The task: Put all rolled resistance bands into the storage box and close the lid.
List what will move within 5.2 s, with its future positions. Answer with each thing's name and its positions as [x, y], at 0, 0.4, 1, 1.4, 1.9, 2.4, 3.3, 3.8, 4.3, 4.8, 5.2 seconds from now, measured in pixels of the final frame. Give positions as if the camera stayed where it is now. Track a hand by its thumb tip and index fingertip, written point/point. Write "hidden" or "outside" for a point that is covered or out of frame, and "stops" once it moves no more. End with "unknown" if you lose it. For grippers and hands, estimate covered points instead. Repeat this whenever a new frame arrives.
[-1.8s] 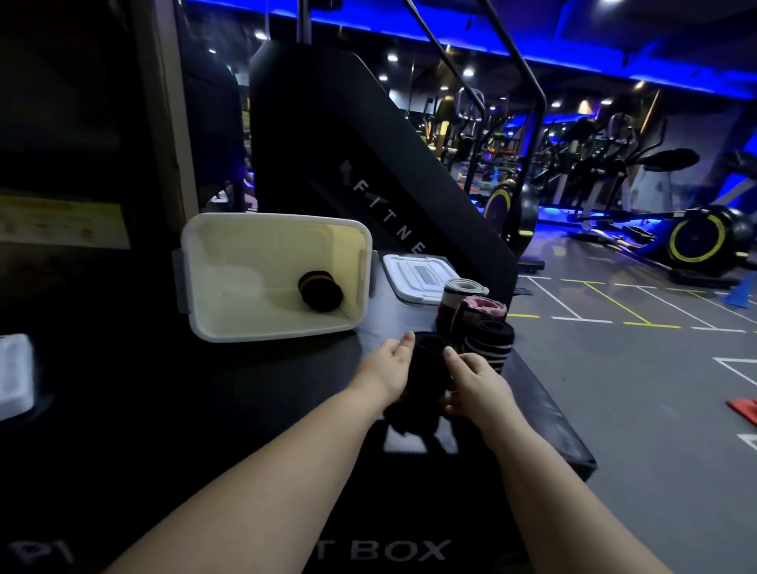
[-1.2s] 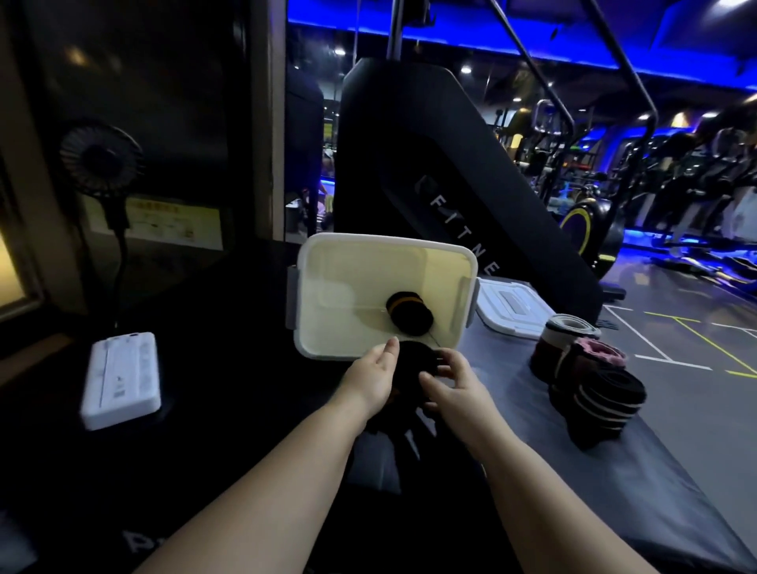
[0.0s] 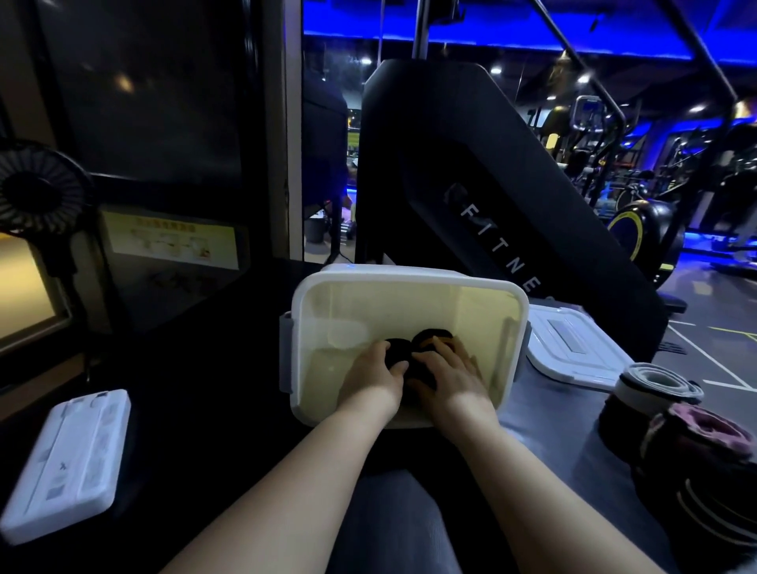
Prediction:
black rolled band with white stripes: [724, 507] [724, 507] [724, 507] [724, 507] [724, 507] [724, 507] [727, 502] [649, 482] [483, 423] [388, 393] [354, 375]
left hand: [402, 355]/[385, 338] [402, 348]/[387, 332] [402, 350]/[387, 333] [401, 347]/[384, 332] [423, 381]/[392, 365] [580, 466]/[535, 438] [712, 478]/[664, 465] [637, 456]/[614, 461] [461, 403]/[460, 402] [370, 374]/[362, 371] [355, 380]/[344, 363]
right hand: [410, 374]/[413, 347] [412, 363]/[414, 338] [412, 363]/[413, 338] [413, 367]/[414, 338] [456, 414]/[449, 388] [608, 513]/[597, 488] outside/[756, 509] [683, 472]/[676, 463] [507, 408]/[498, 418] [404, 375]/[404, 376] [374, 388]/[377, 370]

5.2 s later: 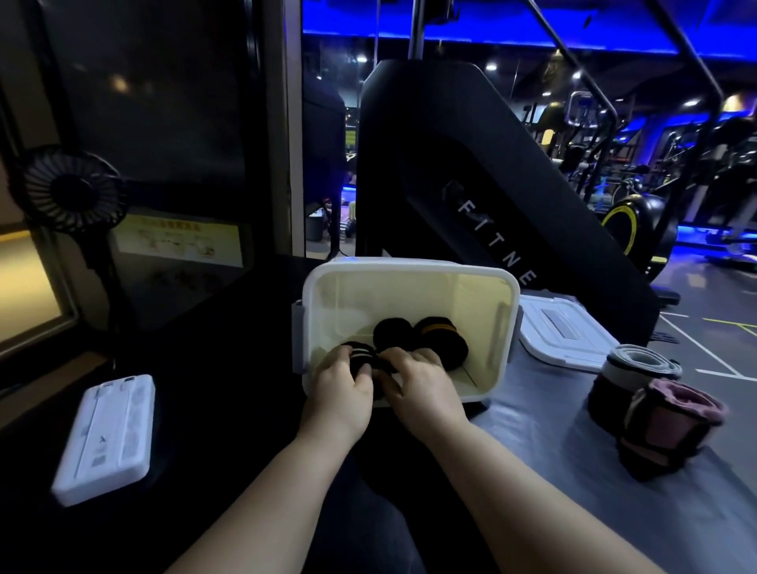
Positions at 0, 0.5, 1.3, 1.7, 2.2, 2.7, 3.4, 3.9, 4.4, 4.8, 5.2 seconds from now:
black rolled band with white stripes: [360, 360] [360, 347] [360, 333] [357, 326] [355, 328] [348, 339] stops
pink rolled resistance band: [671, 426] [671, 426] [671, 426] [671, 426] [671, 426] [671, 426] [671, 426] [671, 422] [611, 434] [530, 420] [469, 415]
left hand: [361, 363]/[350, 349] [360, 348]/[346, 342] [356, 331]/[348, 311] [358, 335]/[368, 310] [361, 334]/[371, 315] [440, 388]/[438, 371] [668, 441]/[631, 425] [670, 420]/[642, 429] [594, 385]/[577, 423] [516, 374]/[503, 396] [451, 360]/[444, 399]
right hand: [378, 370]/[381, 354] [371, 359]/[377, 344] [381, 344]/[395, 318] [390, 346]/[396, 316] [389, 345]/[396, 316] [484, 436]/[477, 416] [711, 487]/[704, 456] [721, 419]/[699, 408] [653, 402]/[652, 443] [554, 386]/[567, 421] [494, 382]/[479, 392]

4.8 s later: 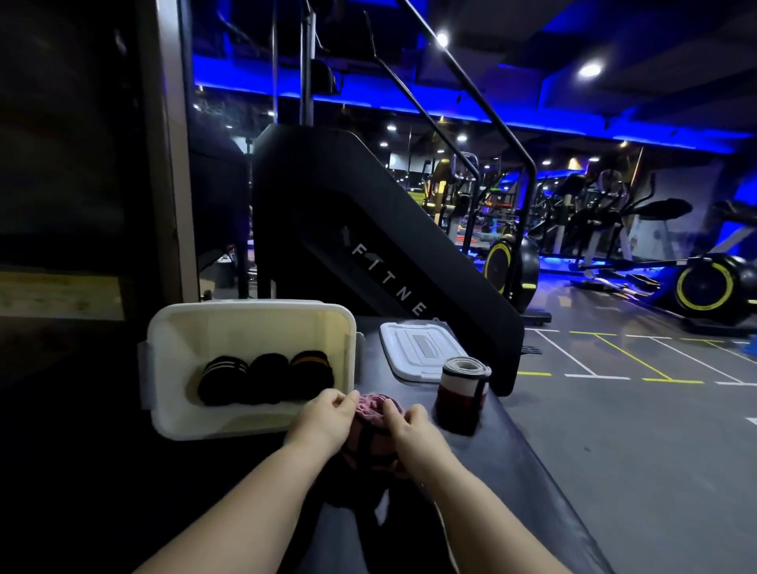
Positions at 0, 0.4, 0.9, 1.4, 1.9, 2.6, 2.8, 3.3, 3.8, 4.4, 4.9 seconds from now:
pink rolled resistance band: [373, 430] [321, 434] [315, 436] [313, 438] [282, 377] [290, 347] [293, 346] [292, 346] stops
left hand: [356, 391]/[347, 412] [300, 386]/[297, 423] [281, 395]/[285, 418] [280, 399]/[274, 434] [253, 367]/[244, 360] [265, 344]/[262, 348] [268, 339]/[269, 322] [274, 340]/[273, 327] [278, 341]/[274, 330] [283, 363]/[270, 368] [395, 400]/[386, 415]
right hand: [381, 396]/[396, 425] [323, 399]/[325, 411] [324, 400]/[317, 406] [319, 402]/[312, 427] [286, 377]/[276, 366] [283, 350]/[288, 329] [284, 348]/[289, 327] [295, 344]/[289, 329] [294, 344]/[288, 330] [307, 378]/[295, 354] [433, 403]/[425, 395]

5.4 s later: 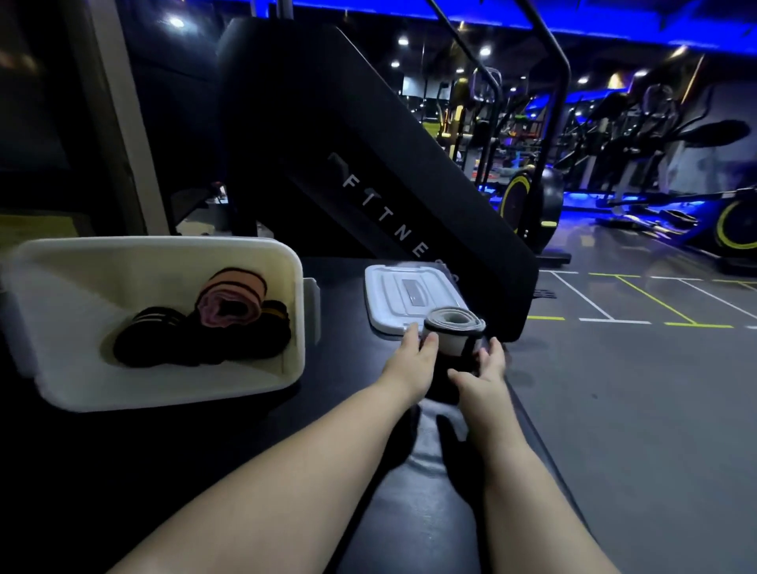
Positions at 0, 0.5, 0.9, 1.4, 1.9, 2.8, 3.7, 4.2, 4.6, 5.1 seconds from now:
black rolled resistance band: [203, 342] [203, 342] [203, 342] [203, 342] hidden hidden hidden [208, 343] [212, 342] [242, 341]
black rolled band with white stripes: [150, 337] [150, 337] [150, 337] [150, 337] hidden hidden hidden [151, 343] [151, 342] [178, 340]
pink rolled resistance band: [231, 299] [231, 299] [231, 299] [231, 299] [231, 299] [231, 299] [231, 299] [241, 297] [242, 296] [276, 299]
gray rolled resistance band: [452, 343] [430, 371] [360, 391] [228, 392] [144, 331] [171, 285] [155, 288] [146, 296] [148, 293] [179, 292]
black rolled band with orange stripe: [269, 333] [269, 333] [269, 333] [269, 333] hidden hidden hidden [269, 337] [272, 337] [305, 341]
white plastic storage box: [160, 321] [160, 321] [160, 321] [160, 321] [160, 321] [160, 321] [160, 321] [174, 317] [175, 311] [205, 290]
left hand: [435, 334]/[420, 322] [402, 336]/[401, 346] [330, 352]/[337, 367] [192, 345]/[221, 367] [103, 312]/[121, 305] [143, 268]/[172, 264] [168, 301]/[138, 274] [48, 346]/[21, 349] [44, 326]/[39, 331] [84, 295]/[83, 297]
right hand: [450, 376]/[486, 340] [455, 343]/[448, 386] [368, 364]/[379, 381] [235, 378]/[234, 375] [149, 352]/[166, 302] [188, 307]/[189, 272] [208, 316]/[218, 293] [295, 326]/[324, 316] [296, 317]/[320, 302] [327, 285]/[351, 257]

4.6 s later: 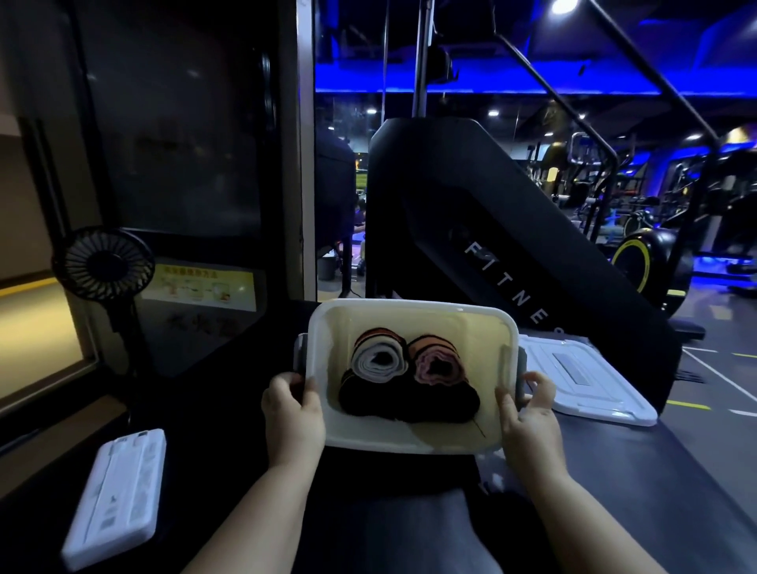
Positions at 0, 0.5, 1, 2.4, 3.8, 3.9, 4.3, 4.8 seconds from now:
black rolled resistance band: [408, 401] [441, 405] [442, 390] [456, 420] [444, 419] [449, 423] [436, 394] [423, 379]
black rolled band with white stripes: [361, 395] [391, 398] [393, 385] [402, 411] [387, 411] [391, 407] [385, 377] [377, 363]
pink rolled resistance band: [435, 362] [471, 369] [468, 360] [483, 395] [470, 395] [474, 401] [463, 375] [447, 364]
gray rolled resistance band: [378, 356] [410, 359] [411, 350] [420, 384] [408, 382] [410, 381] [402, 356] [392, 347]
black rolled band with orange stripe: [457, 402] [495, 412] [494, 397] [516, 430] [502, 422] [509, 430] [492, 402] [473, 387]
white plastic storage box: [410, 376] [444, 362] [445, 351] [460, 391] [449, 371] [450, 371] [437, 341] [422, 332]
left hand: [309, 377]/[299, 379] [342, 355]/[335, 355] [348, 337]/[341, 315] [358, 333]/[349, 309] [356, 345]/[348, 328] [358, 344]/[352, 327] [353, 321]/[348, 308] [347, 315]/[345, 302]
right hand: [500, 390]/[520, 378] [542, 366]/[557, 339] [535, 354]/[542, 327] [539, 376]/[567, 329] unknown

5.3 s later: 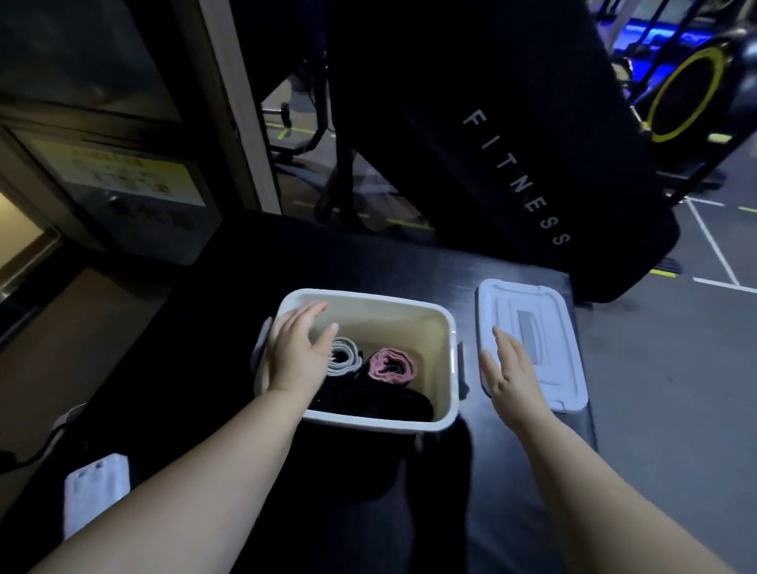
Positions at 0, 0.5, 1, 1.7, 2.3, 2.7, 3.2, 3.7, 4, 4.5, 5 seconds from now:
white box lid with gray handle: [531, 341] [531, 341] [533, 341] [559, 345] [490, 306] [399, 351] [373, 357] stops
left hand: [331, 326]/[323, 304] [538, 373]/[530, 357] [518, 381]/[498, 359] [539, 390]/[535, 381] [454, 308]/[436, 310] [288, 345]/[290, 341] [270, 374]/[261, 365] [273, 377]/[263, 368] [273, 379]/[261, 372] [287, 360]/[264, 355] [281, 361]/[283, 354]
right hand: [482, 351]/[493, 327] [579, 399]/[589, 379] [573, 401]/[590, 387] [598, 416]/[662, 424] [573, 383]/[593, 358] [495, 385]/[509, 367] [445, 390]/[446, 383] [447, 382]/[460, 357] [440, 384]/[457, 350] [437, 381]/[461, 387] [443, 385]/[452, 392]

